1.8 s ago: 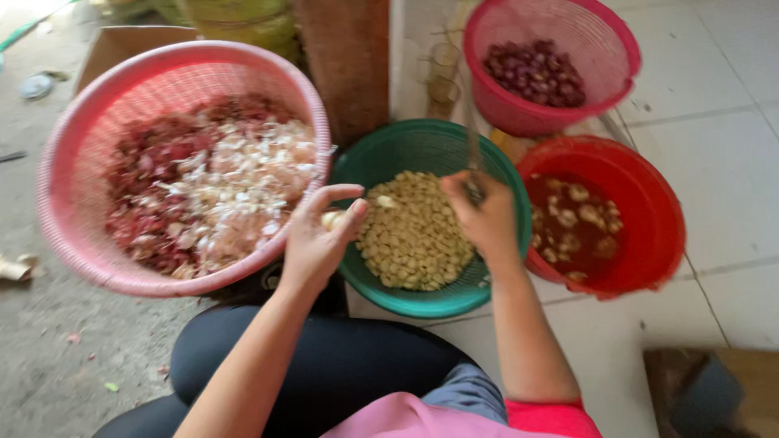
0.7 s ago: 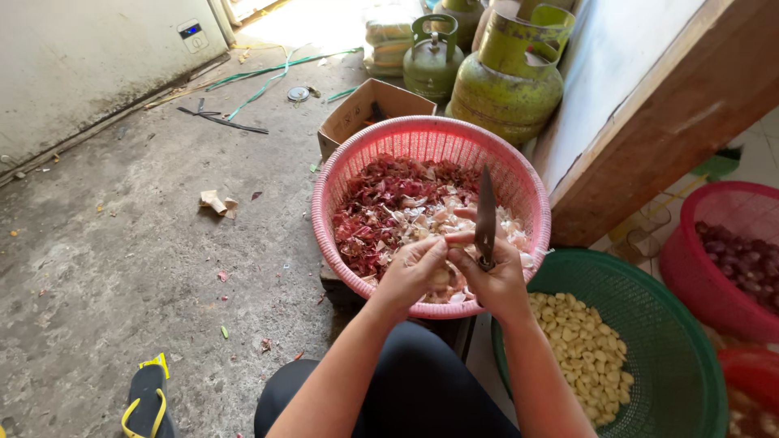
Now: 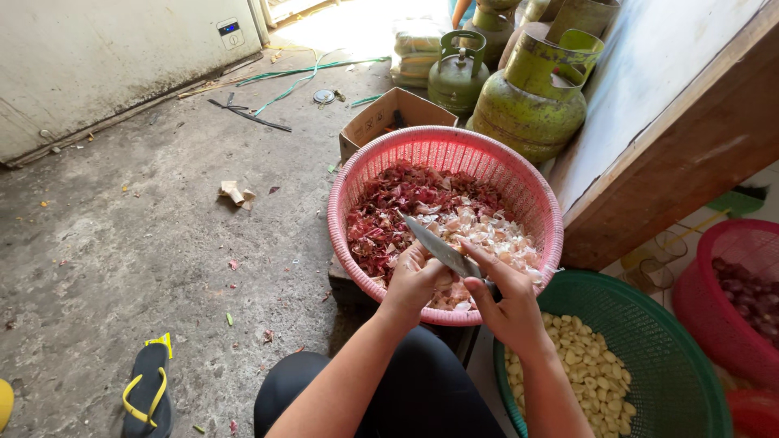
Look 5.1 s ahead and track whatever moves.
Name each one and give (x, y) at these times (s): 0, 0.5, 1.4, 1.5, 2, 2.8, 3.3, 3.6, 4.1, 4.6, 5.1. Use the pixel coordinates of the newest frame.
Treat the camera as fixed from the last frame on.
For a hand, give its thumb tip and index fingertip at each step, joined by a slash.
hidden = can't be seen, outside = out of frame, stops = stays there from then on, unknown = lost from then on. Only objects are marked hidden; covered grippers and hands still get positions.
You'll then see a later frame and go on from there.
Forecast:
kitchen knife with dark handle: (453, 258) (462, 242) (496, 258) (485, 253) (466, 247) (481, 251) (491, 255) (480, 252) (486, 254) (479, 257) (465, 251)
left hand: (447, 254)/(452, 248) (462, 254)/(465, 256) (464, 259)/(466, 247) (462, 256)/(462, 245) (462, 254)/(459, 248) (457, 249)/(459, 234) (473, 263)/(467, 252) (473, 261)/(465, 257) (468, 263)/(464, 259) (455, 256)/(456, 250) (458, 261)/(451, 256)
right hand: (465, 276)/(468, 242) (478, 267)/(472, 253) (505, 257)/(501, 230) (493, 265)/(493, 229) (475, 266)/(465, 245) (494, 267)/(476, 249) (504, 267)/(484, 247) (492, 270)/(476, 253) (504, 271)/(478, 261) (494, 274)/(477, 250) (478, 273)/(463, 249)

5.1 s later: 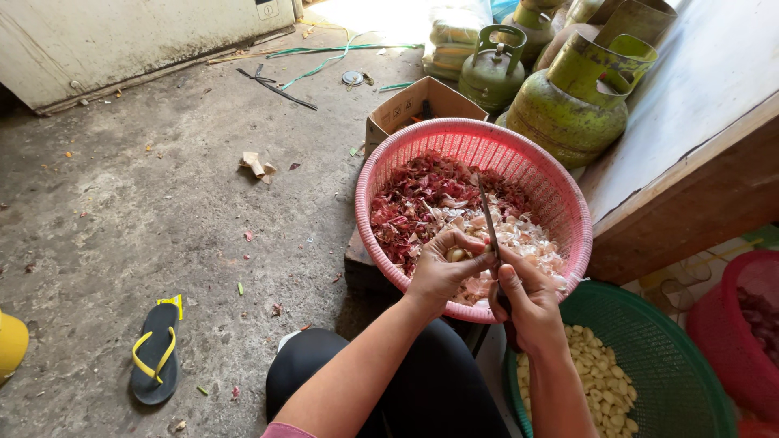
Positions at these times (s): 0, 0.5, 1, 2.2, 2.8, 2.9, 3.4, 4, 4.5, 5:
kitchen knife with dark handle: (494, 246) (518, 252) (533, 212) (503, 237) (567, 272) (583, 287) outside outside outside outside
handful of garlic cloves: (458, 254) (459, 254) (481, 306) (475, 285) (495, 294) (502, 298) (609, 386) outside outside outside
left hand: (486, 255)/(478, 250) (479, 246)/(485, 241) (511, 315)/(511, 311) (473, 266)/(485, 246) (518, 283)/(523, 281) (525, 286)/(528, 283) (644, 393)/(644, 387) outside outside outside
right hand: (506, 269)/(492, 244) (536, 270)/(505, 255) (541, 239)/(538, 237) (488, 275)/(489, 266) (534, 298)/(539, 273) (555, 318)/(563, 287) outside/(687, 418) outside outside outside

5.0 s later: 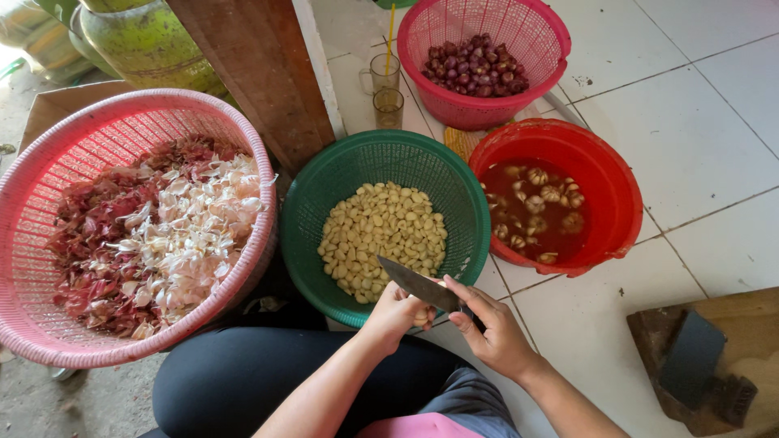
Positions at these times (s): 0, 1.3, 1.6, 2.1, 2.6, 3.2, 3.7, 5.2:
kitchen knife with dark handle: (428, 291) (448, 273) (424, 223) (213, 193) (234, 252) (216, 256) (234, 242) (265, 230)
handful of garlic cloves: (424, 313) (413, 294) (344, 278) (164, 270) (190, 274) (205, 287) (175, 277) (249, 276)
left hand: (435, 292)/(443, 288) (446, 294)/(445, 285) (372, 270)/(378, 251) (192, 247)/(183, 221) (227, 259)/(218, 247) (240, 274)/(234, 268) (188, 260)/(191, 234) (196, 249)/(244, 221)
right hand: (450, 317)/(447, 277) (472, 300)/(457, 292) (440, 245)/(426, 237) (215, 216)/(214, 198) (251, 265)/(229, 237) (255, 296)/(235, 261) (253, 255)/(231, 248) (264, 277)/(259, 252)

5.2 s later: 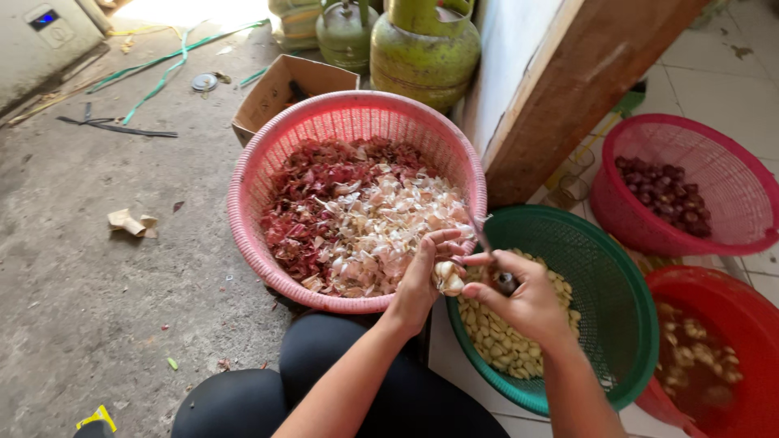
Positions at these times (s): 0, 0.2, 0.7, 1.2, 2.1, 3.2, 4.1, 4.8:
kitchen knife with dark handle: (487, 249) (456, 249) (441, 229) (490, 204) (411, 243) (429, 223) (404, 225) (430, 217)
handful of garlic cloves: (448, 279) (442, 267) (433, 264) (420, 252) (412, 252) (403, 242) (376, 236) (374, 237)
left hand: (425, 237)/(460, 231) (427, 249)/(441, 220) (432, 252)/(441, 223) (445, 248)/(450, 221) (419, 235)/(419, 230) (405, 223)/(413, 219) (408, 231)/(402, 203) (396, 221)/(402, 207)
right hand: (468, 287)/(468, 264) (442, 281)/(448, 267) (440, 270)/(435, 262) (464, 237)/(455, 212) (440, 262)/(429, 221) (451, 239)/(439, 242) (429, 243)/(414, 203) (448, 231)/(424, 216)

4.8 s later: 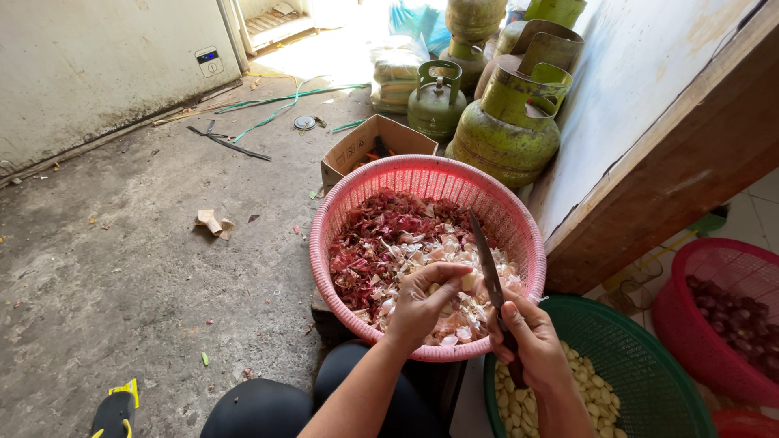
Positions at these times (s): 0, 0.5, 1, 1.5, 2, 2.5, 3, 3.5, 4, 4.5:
kitchen knife with dark handle: (493, 286) (507, 284) (510, 259) (509, 252) (508, 274) (570, 311) (473, 296) (486, 276) (530, 273) (503, 281)
handful of garlic cloves: (437, 290) (438, 288) (433, 286) (437, 293) (443, 303) (465, 322) (456, 319) (467, 305) (470, 292) (456, 291)
left hand: (461, 281)/(469, 269) (457, 279)/(466, 266) (463, 283)/(463, 273) (469, 291)/(468, 280) (473, 300)/(471, 295) (456, 282)/(486, 291) (437, 286)/(461, 266) (468, 285)/(472, 277) (475, 292)/(481, 285) (468, 284)/(467, 271)
right hand: (508, 304)/(487, 284) (524, 300)/(496, 290) (490, 288)/(486, 274) (489, 281)/(488, 284) (488, 309)/(486, 297) (546, 343)/(551, 319) (457, 334)/(457, 313) (476, 306)/(466, 303) (482, 301)/(486, 277) (513, 296)/(497, 262)

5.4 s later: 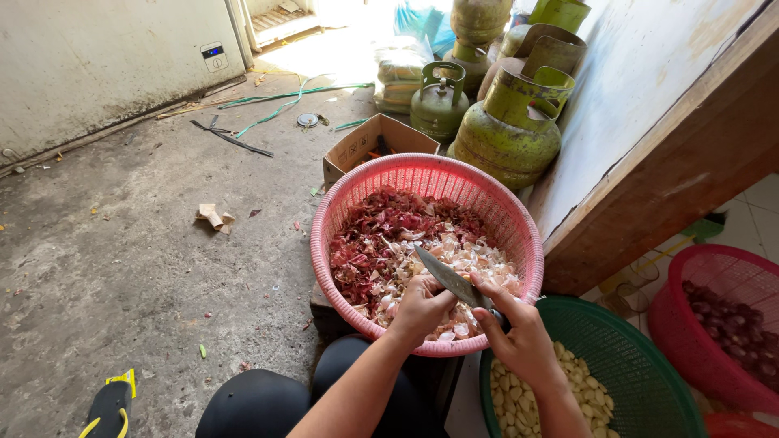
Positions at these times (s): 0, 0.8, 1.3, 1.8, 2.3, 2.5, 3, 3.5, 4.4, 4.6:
kitchen knife with dark handle: (460, 286) (487, 295) (492, 293) (477, 290) (485, 293) (468, 291) (460, 277) (491, 286) (508, 281) (520, 273)
handful of garlic cloves: (446, 296) (458, 302) (461, 303) (448, 298) (444, 286) (442, 288) (437, 290) (442, 304) (449, 283) (464, 296)
left hand: (461, 288)/(466, 294) (458, 287)/(471, 288) (472, 305)/(474, 298) (469, 299)/(470, 288) (462, 288)/(464, 270) (460, 287)/(460, 275) (460, 285)/(456, 277) (456, 283)/(465, 268) (451, 274)/(461, 280) (465, 288)/(475, 300)
right hand: (476, 309)/(475, 276) (507, 317)/(489, 315) (507, 312)/(492, 303) (495, 311)/(483, 297) (492, 301)/(489, 264) (481, 311)/(473, 272) (471, 306)/(465, 277) (504, 298)/(486, 301) (494, 296)/(490, 282) (496, 307)/(495, 295)

